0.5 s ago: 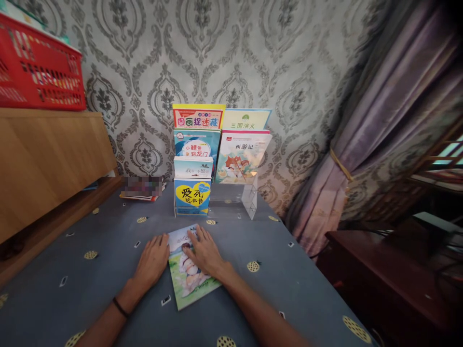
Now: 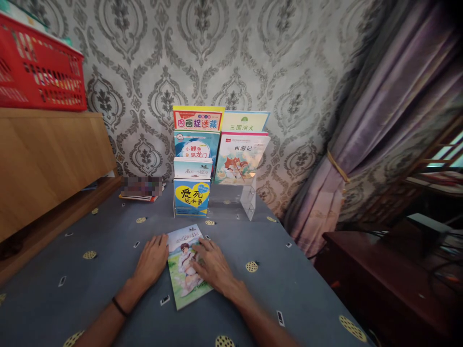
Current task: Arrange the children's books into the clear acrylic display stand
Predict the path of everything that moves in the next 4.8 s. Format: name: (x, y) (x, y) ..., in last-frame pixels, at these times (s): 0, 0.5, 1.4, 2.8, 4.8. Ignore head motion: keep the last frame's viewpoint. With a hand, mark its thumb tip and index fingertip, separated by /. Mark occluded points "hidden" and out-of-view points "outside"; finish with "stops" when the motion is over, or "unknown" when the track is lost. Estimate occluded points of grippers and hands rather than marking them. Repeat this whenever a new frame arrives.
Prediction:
green and blue illustrated children's book: (190, 265) (193, 273) (196, 274) (197, 274) (188, 256)
left hand: (165, 245)/(168, 241) (161, 260)/(162, 261) (169, 261)/(175, 253) (170, 262)/(175, 249) (172, 247)/(181, 240)
right hand: (191, 262)/(189, 248) (187, 249)/(179, 240) (175, 260)/(167, 244) (192, 263)/(191, 246) (187, 253)/(189, 236)

